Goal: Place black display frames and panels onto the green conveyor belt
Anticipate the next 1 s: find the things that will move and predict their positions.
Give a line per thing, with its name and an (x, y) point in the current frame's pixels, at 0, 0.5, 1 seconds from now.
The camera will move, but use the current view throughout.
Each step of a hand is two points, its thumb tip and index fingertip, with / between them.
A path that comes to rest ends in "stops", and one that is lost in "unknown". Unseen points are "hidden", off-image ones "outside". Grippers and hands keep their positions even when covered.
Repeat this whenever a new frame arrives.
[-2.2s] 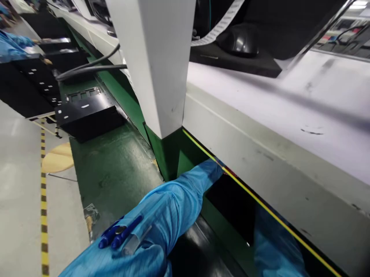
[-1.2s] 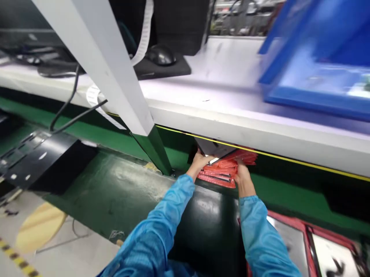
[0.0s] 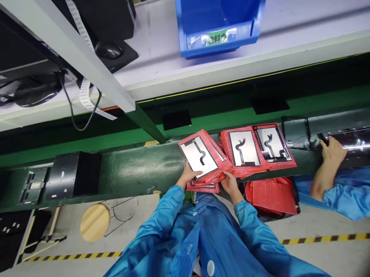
left hand: (203, 173)/(193, 160) (192, 161)/(185, 160) (198, 138)/(197, 143)
right hand: (223, 172)/(224, 170) (221, 174)/(220, 175) (213, 187)/(216, 185)

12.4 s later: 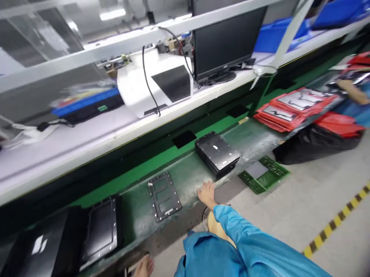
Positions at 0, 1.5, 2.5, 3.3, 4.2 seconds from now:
glossy black display panel: (184, 139) hidden (145, 191) (147, 193) (153, 190)
left hand: (151, 252)/(150, 257) (143, 202)/(142, 204) (149, 205)/(152, 202) (152, 210)/(154, 209) (156, 210)/(151, 214)

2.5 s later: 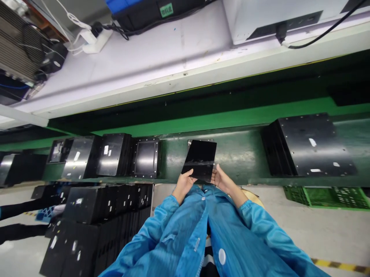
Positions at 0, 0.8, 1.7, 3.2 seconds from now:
left hand: (193, 169)/(195, 167) (193, 174)/(193, 172) (191, 171)/(185, 170) (195, 171)/(189, 171)
right hand: (214, 163)/(208, 170) (202, 159)/(203, 160) unknown

